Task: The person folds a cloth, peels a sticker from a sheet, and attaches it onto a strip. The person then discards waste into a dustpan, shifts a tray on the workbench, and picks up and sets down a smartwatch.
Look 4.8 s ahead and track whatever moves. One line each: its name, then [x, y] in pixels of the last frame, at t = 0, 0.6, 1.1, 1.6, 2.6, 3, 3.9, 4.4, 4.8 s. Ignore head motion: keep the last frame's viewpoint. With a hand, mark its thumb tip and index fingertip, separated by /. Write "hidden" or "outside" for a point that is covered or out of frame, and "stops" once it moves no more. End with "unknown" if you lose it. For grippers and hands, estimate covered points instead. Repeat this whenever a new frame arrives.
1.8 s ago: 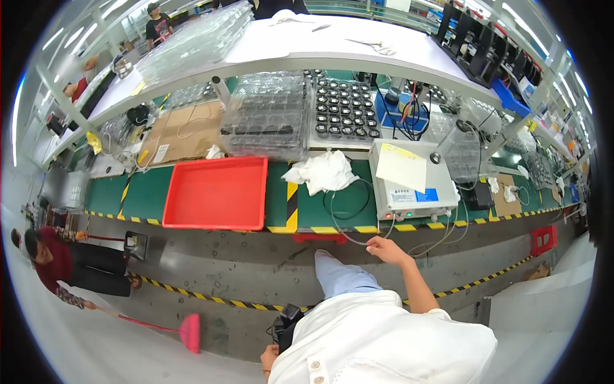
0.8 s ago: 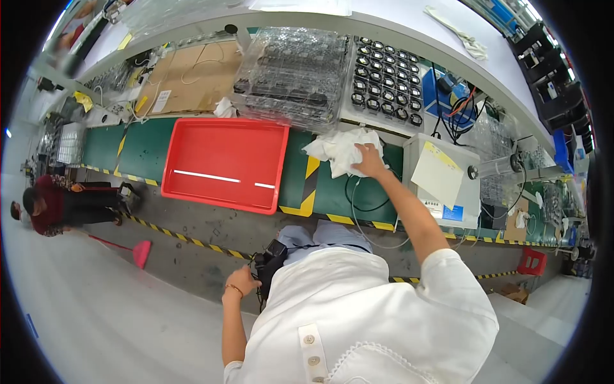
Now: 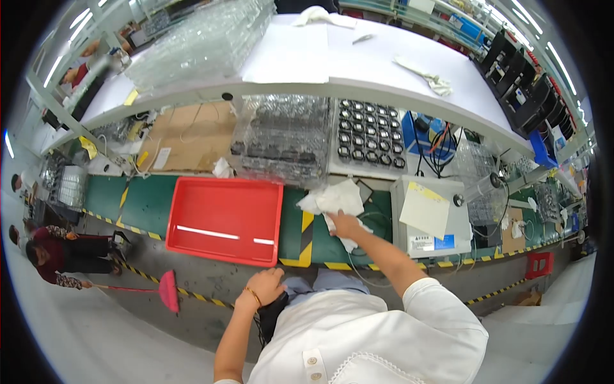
large stained white cloth: [342, 200] [345, 191] [320, 240] [261, 256] [272, 265] [265, 297] [273, 258] [310, 245] [313, 252]
left hand: [284, 287]/[280, 275] [280, 272]/[274, 250] [303, 241]/[313, 228] [246, 242]/[251, 238] [270, 268]/[264, 256] [255, 301]/[248, 296] [260, 247]/[266, 229] [324, 244]/[323, 224] [331, 252]/[329, 239]
right hand: [330, 235]/[328, 214] [354, 163]/[347, 166] [324, 205]/[317, 208] [279, 222]/[280, 218] [293, 267]/[278, 245] [298, 281]/[299, 273] [314, 240]/[313, 234] [314, 259]/[321, 239] [331, 244]/[335, 240]

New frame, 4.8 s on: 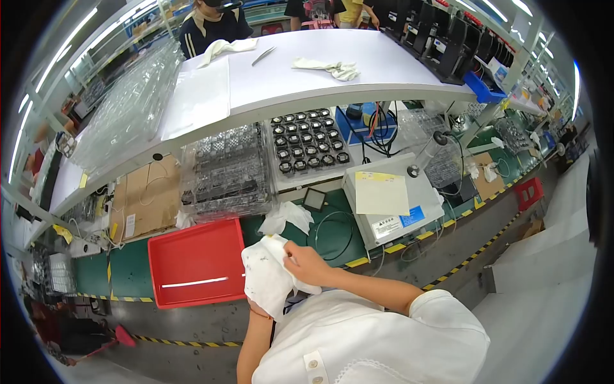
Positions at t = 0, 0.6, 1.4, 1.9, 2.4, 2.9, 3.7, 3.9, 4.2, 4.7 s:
large stained white cloth: [268, 274] [260, 291] [465, 168] [439, 149] stops
white cloth: [307, 283] [316, 287] [487, 183] [470, 179] [453, 201] [429, 215] [419, 201] stops
left hand: [286, 268]/[280, 256] [221, 288]/[238, 272] [430, 157]/[430, 155] [387, 156]/[384, 155] [457, 202]/[453, 186] [425, 199]/[419, 195] [410, 201]/[405, 183] [426, 216]/[427, 198] [423, 218]/[422, 200] [418, 216]/[417, 194]
right hand: [285, 260]/[289, 255] [299, 258]/[290, 258] [493, 145]/[493, 144] [475, 163]/[472, 160] [469, 181]/[458, 182] [446, 187]/[442, 186] [452, 214]/[453, 202] [440, 212]/[440, 200] [440, 201]/[437, 197] [439, 202]/[442, 198]

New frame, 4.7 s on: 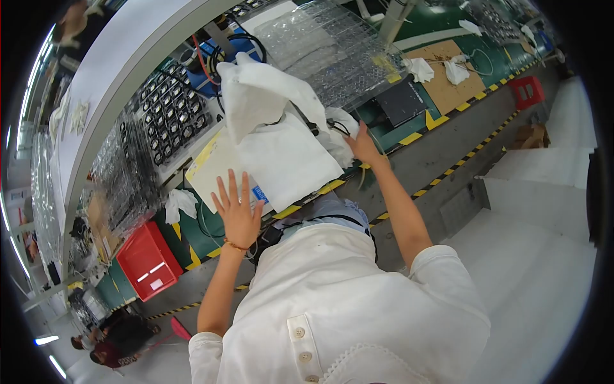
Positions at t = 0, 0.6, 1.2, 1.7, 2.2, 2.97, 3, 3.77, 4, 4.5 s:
thin white cloth: [179, 204] [179, 204] [179, 204] [187, 205] [186, 230] [150, 242] [150, 242] [224, 238] [211, 198] [237, 182]
left hand: [260, 202]/[245, 175] [215, 266]/[185, 260] [223, 231]/[219, 223] [183, 224]/[180, 217] [174, 247]/[170, 244] [127, 254]/[127, 251] [128, 254]/[128, 251] [180, 246]/[182, 242] [162, 230]/[160, 223] [221, 249]/[215, 237]
right hand: [344, 138]/[354, 128] [321, 163]/[319, 136] [215, 246]/[211, 240] [216, 236]/[210, 220] [190, 238]/[185, 234] [132, 245]/[134, 242] [132, 245]/[134, 243] [217, 251]/[221, 241] [227, 211]/[224, 206] [280, 213]/[272, 208]

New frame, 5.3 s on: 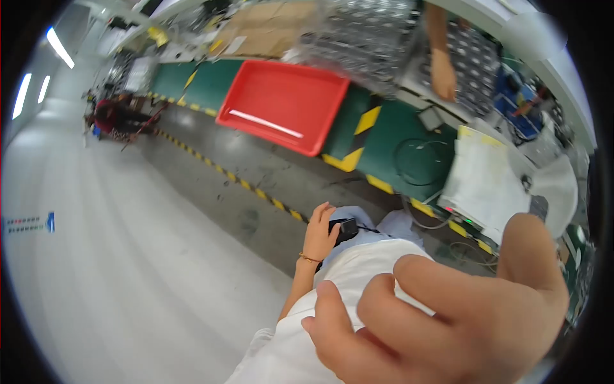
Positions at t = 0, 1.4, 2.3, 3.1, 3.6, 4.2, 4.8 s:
small white cloth: hidden hidden [179, 81] [167, 81] [162, 63] [180, 3] [182, 3]

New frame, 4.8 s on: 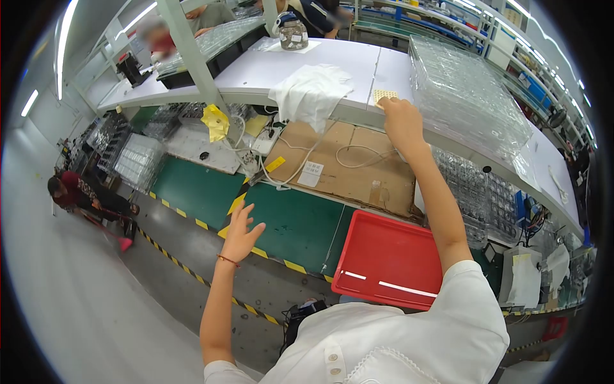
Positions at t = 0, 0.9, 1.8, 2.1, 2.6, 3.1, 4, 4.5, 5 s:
yellow sticker sheet: [386, 98] [262, 180] [213, 127] [217, 124] [216, 122] stops
left hand: [262, 225]/[251, 204] [253, 181]/[253, 178] [211, 124]/[215, 122] [213, 123]/[214, 125] [212, 123]/[212, 123] [213, 122]/[209, 117] [205, 190]/[201, 179] [212, 180]/[208, 171] [216, 177]/[216, 167]
right hand: [389, 114]/[384, 107] [274, 179]/[276, 171] [224, 127]/[219, 117] [228, 128]/[224, 117] [219, 143]/[219, 139] [217, 131]/[216, 129] [251, 208]/[257, 195] [250, 253]/[281, 238] [253, 256]/[281, 238]

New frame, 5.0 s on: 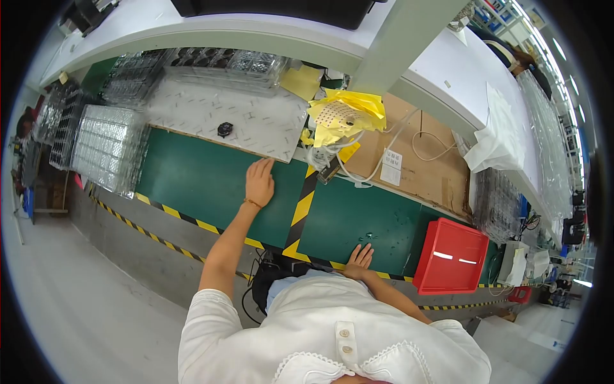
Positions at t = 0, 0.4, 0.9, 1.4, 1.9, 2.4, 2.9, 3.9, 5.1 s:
small yellow paper scrap: [307, 137] [298, 143] [286, 151] [274, 159] [242, 277] [215, 338] [190, 328] [144, 305] [347, 368]
yellow and black strip: [340, 160] [340, 160] [340, 160] [340, 160] [340, 160] [340, 160] [340, 160] [258, 213] [360, 373]
left hand: [269, 175]/[270, 159] [306, 146]/[310, 135] [311, 146]/[310, 146] [277, 160]/[276, 157] [241, 283]/[237, 282] [216, 341]/[213, 341] unknown
right hand: [332, 271]/[361, 245] [333, 272]/[362, 246] [333, 273]/[361, 246] [332, 271]/[362, 245] [336, 274]/[361, 245] [332, 223]/[343, 204] unknown

